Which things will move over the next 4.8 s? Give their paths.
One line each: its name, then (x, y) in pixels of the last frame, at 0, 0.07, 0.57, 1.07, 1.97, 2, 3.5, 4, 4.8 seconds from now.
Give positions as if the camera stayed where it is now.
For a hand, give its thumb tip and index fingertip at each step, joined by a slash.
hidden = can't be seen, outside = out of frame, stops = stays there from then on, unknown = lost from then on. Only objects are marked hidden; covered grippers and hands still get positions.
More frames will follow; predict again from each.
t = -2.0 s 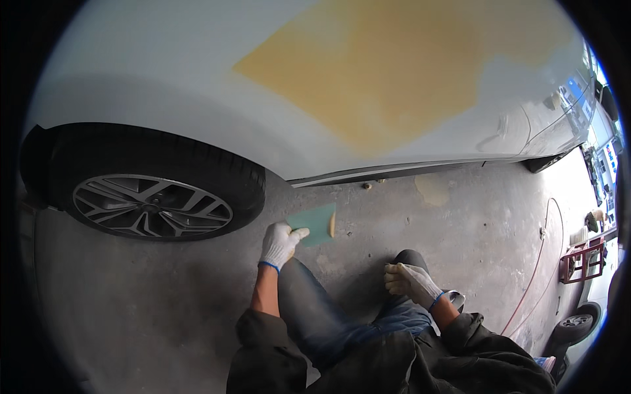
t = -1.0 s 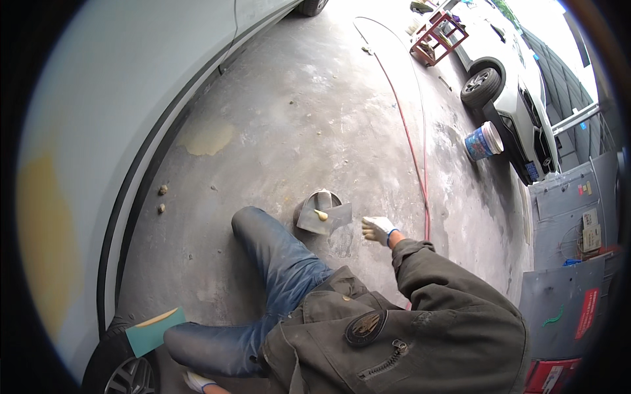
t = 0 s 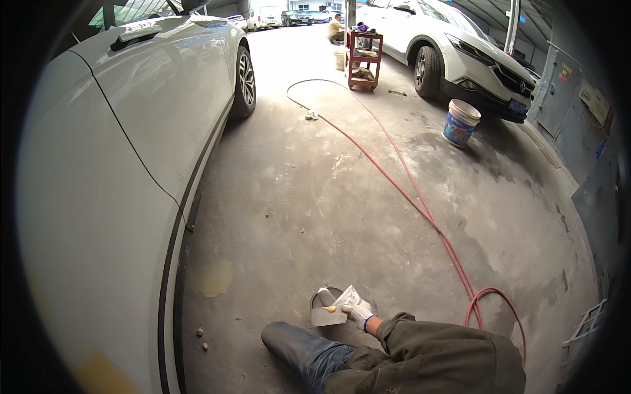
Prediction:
wide rectangular metal scraper: (348, 298) (345, 298) (272, 316) (252, 333) hidden hidden hidden (91, 306) outside
putty knife with yellow filler blob: (327, 315) (325, 314) (266, 353) (259, 377) outside outside outside outside outside
left hand: outside outside (246, 368)/(253, 358) (243, 391)/(247, 381) outside outside outside outside outside
right hand: (341, 307)/(345, 301) (338, 307)/(341, 300) (275, 331)/(267, 319) (257, 328)/(253, 334) unknown

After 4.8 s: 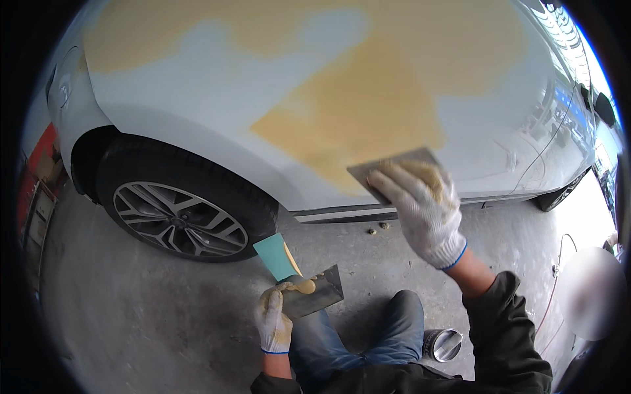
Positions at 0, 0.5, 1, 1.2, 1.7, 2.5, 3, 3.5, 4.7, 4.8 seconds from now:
wide rectangular metal scraper: (392, 171) (302, 111) (371, 193) (391, 218) (357, 297) (389, 224) (375, 198) (364, 241) (348, 199) (349, 198)
putty knife with yellow filler blob: (312, 293) (307, 293) (305, 297) (302, 300) (312, 301) (280, 310) (277, 312) (294, 305) (250, 298) (250, 297)
left hand: (273, 292)/(283, 287) (271, 292)/(283, 288) (269, 295)/(279, 290) (268, 298)/(278, 293) (284, 288)/(292, 286) (246, 305)/(254, 300) (245, 307)/(253, 302) (259, 295)/(266, 292) (214, 293)/(224, 289) (214, 292)/(224, 288)
right hand: (396, 201)/(379, 178) (302, 149)/(278, 131) (365, 220)/(351, 205) (382, 238)/(374, 224) (368, 300)/(356, 288) (382, 242)/(380, 226) (364, 215)/(360, 200) (362, 251)/(354, 237) (332, 216)/(342, 198) (331, 214)/(341, 195)

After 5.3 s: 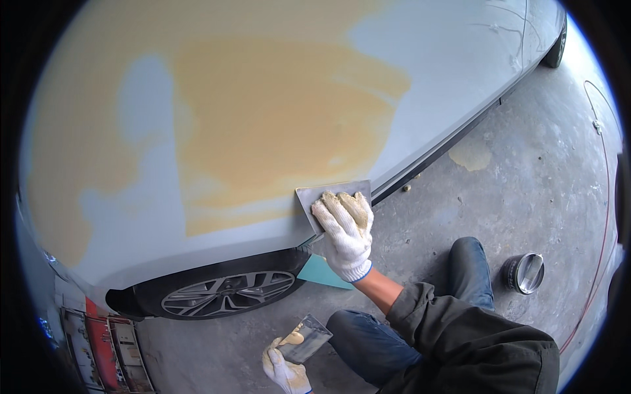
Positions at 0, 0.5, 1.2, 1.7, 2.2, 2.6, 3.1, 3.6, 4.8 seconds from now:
wide rectangular metal scraper: (333, 204) (320, 283) (239, 248) (357, 214) (293, 224) (237, 234) (202, 259) (388, 299) (417, 230)
putty knife with yellow filler blob: (304, 339) (305, 335) (283, 327) (265, 339) (261, 344) (253, 346) (251, 349) (304, 310) (371, 273)
left hand: (272, 351)/(280, 341) (266, 347)/(274, 334) (248, 341)/(255, 328) (234, 350)/(241, 336) (229, 355)/(237, 342) (222, 358)/(229, 344) (222, 363)/(229, 347) (257, 324)/(267, 311) (329, 295)/(334, 276)
right hand: (326, 225)/(316, 210) (325, 302)/(309, 288) (263, 285)/(221, 270) (354, 233)/(362, 212) (290, 252)/(292, 225) (241, 268)/(235, 233) (226, 288)/(209, 261) (405, 294)/(387, 285) (420, 211)/(415, 209)

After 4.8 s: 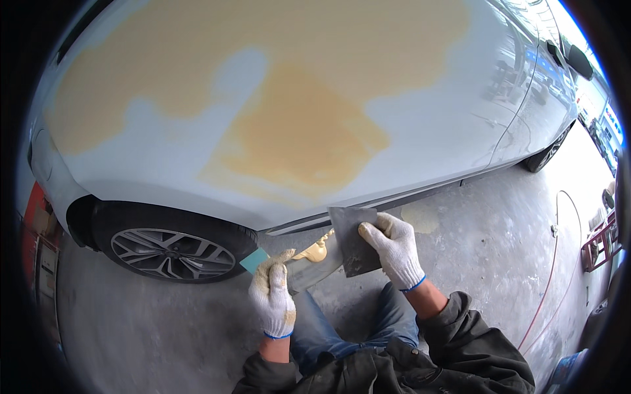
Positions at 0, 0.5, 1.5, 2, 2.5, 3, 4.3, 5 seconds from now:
wide rectangular metal scraper: (356, 240) (340, 260) (365, 258) (385, 226) (323, 245) (258, 259) (238, 348) (204, 384)
putty knife with yellow filler blob: (314, 261) (330, 246) (325, 267) (325, 276) (342, 300) (287, 301) (282, 382) outside
left hand: (278, 265)/(284, 256) (322, 274)/(319, 256) (288, 253)/(296, 251) (280, 263)/(291, 258) (300, 285)/(312, 279) (247, 289)/(262, 281) (244, 382)/(252, 371) outside
right hand: (362, 227)/(359, 227) (348, 245)/(342, 246) (368, 263)/(354, 253) (394, 219)/(388, 214) (329, 248)/(332, 237) (418, 35)/(457, 11) (366, 250)/(372, 226) (368, 280)/(366, 270)

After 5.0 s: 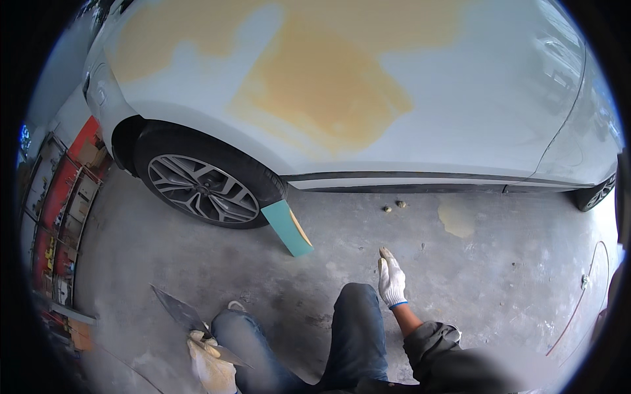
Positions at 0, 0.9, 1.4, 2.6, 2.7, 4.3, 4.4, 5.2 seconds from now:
wide rectangular metal scraper: (179, 309) (219, 245) (257, 264) (300, 283) (300, 281) (306, 276) (311, 286) (182, 215)
putty knife with yellow filler blob: (225, 354) (205, 278) (231, 248) (237, 248) (239, 250) (252, 255) (256, 255) (202, 222)
left hand: (187, 343)/(193, 332) (194, 252)/(203, 257) (229, 226)/(238, 225) (255, 225)/(259, 221) (257, 226)/(261, 222) (261, 226)/(263, 228) (258, 230)/(263, 237) (195, 190)/(207, 199)
right hand: (380, 262)/(382, 251) (238, 258)/(245, 255) (248, 273)/(271, 269) (310, 282)/(310, 280) (310, 280)/(310, 279) (316, 273)/(316, 271) (320, 287)/(322, 285) (179, 228)/(186, 209)

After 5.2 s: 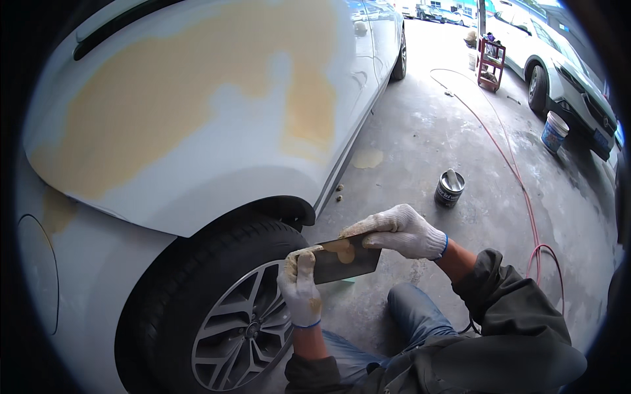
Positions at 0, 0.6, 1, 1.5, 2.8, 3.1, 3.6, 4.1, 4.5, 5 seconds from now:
wide rectangular metal scraper: (353, 236) (379, 206) (379, 232) (394, 234) (315, 277) (297, 286) hidden hidden hidden (289, 245)
putty knife with yellow filler blob: (342, 258) (342, 224) (367, 230) (385, 234) (349, 332) (343, 313) hidden hidden hidden hidden
left hand: (305, 253)/(316, 252) (302, 234)/(313, 228) (366, 248)/(356, 233) (389, 260)/(377, 248) (311, 315)/(320, 314) (305, 303)/(312, 304) (311, 299)/(316, 296) (324, 255)/(320, 255) (314, 261)/(320, 258) (314, 252)/(322, 250)
right hand: (366, 241)/(348, 230) (385, 188)/(378, 186) (384, 211)/(375, 213) (404, 210)/(393, 211) (320, 275)/(311, 260) (376, 175)/(351, 169) (275, 95)/(235, 71) (311, 76)/(278, 58) (322, 80)/(294, 62) (329, 94)/(297, 79)

